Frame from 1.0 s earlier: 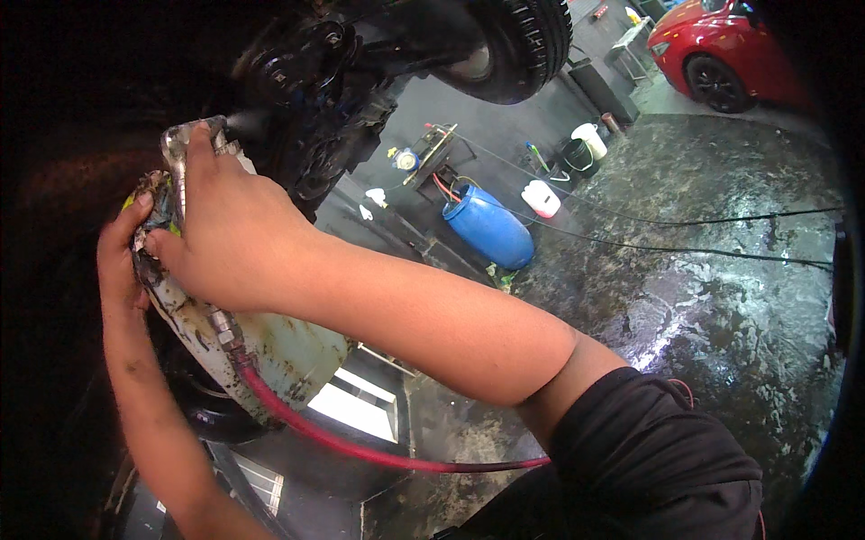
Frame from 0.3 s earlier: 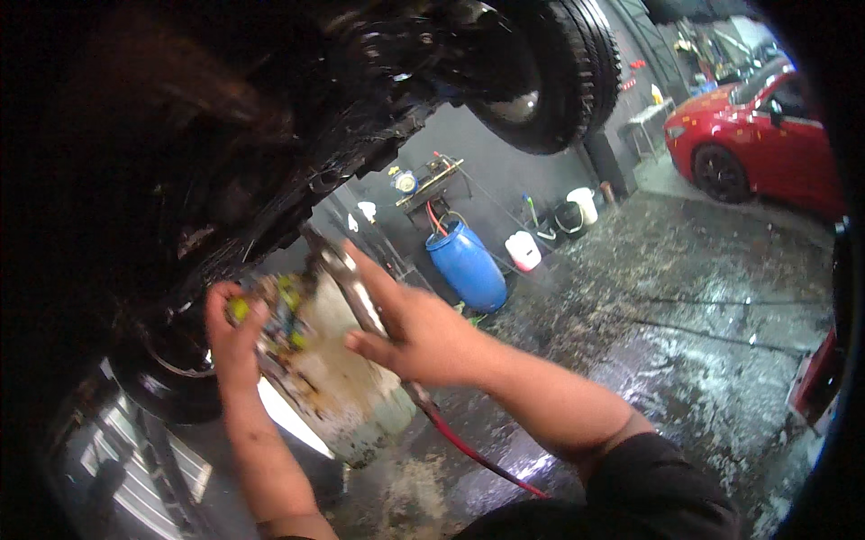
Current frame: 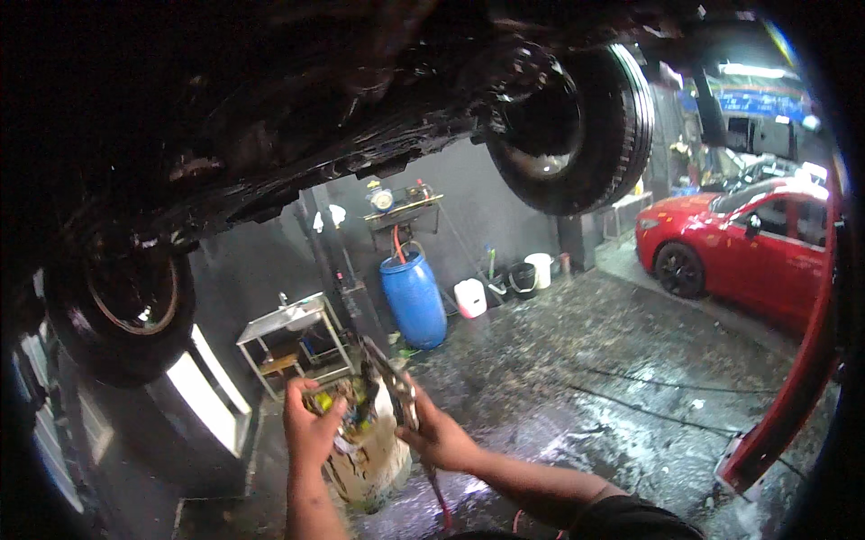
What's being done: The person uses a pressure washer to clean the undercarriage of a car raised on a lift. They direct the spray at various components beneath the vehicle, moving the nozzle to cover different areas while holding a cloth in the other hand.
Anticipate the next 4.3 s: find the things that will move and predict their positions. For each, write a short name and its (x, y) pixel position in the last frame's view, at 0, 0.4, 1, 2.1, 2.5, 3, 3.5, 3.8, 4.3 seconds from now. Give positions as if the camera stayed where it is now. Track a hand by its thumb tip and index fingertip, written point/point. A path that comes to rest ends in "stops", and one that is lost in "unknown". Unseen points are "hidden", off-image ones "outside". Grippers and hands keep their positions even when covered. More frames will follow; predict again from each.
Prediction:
metal spray gun with red hose: (395, 385) (372, 430) (378, 448) (389, 454) (430, 463) (457, 457) (472, 451) (490, 444) (548, 487)
stained white plastic jug: (362, 452) (352, 466) (331, 461) (363, 477) (416, 505) (455, 505) (478, 495) (502, 470) (546, 516)
left hand: (344, 402)/(317, 386) (343, 447)/(330, 436) (330, 455)/(322, 446) (355, 474)/(343, 461) (410, 487)/(391, 475) (447, 488)/(427, 478) (462, 481)/(454, 475) (481, 477)/(473, 466) (537, 505)/(533, 488)
right hand: (400, 429)/(412, 371) (373, 469)/(386, 430) (375, 475)/(384, 452) (393, 482)/(395, 449) (435, 491)/(437, 455) (468, 487)/(466, 454) (485, 478)/(479, 446) (503, 473)/(499, 440) (538, 525)/(553, 485)

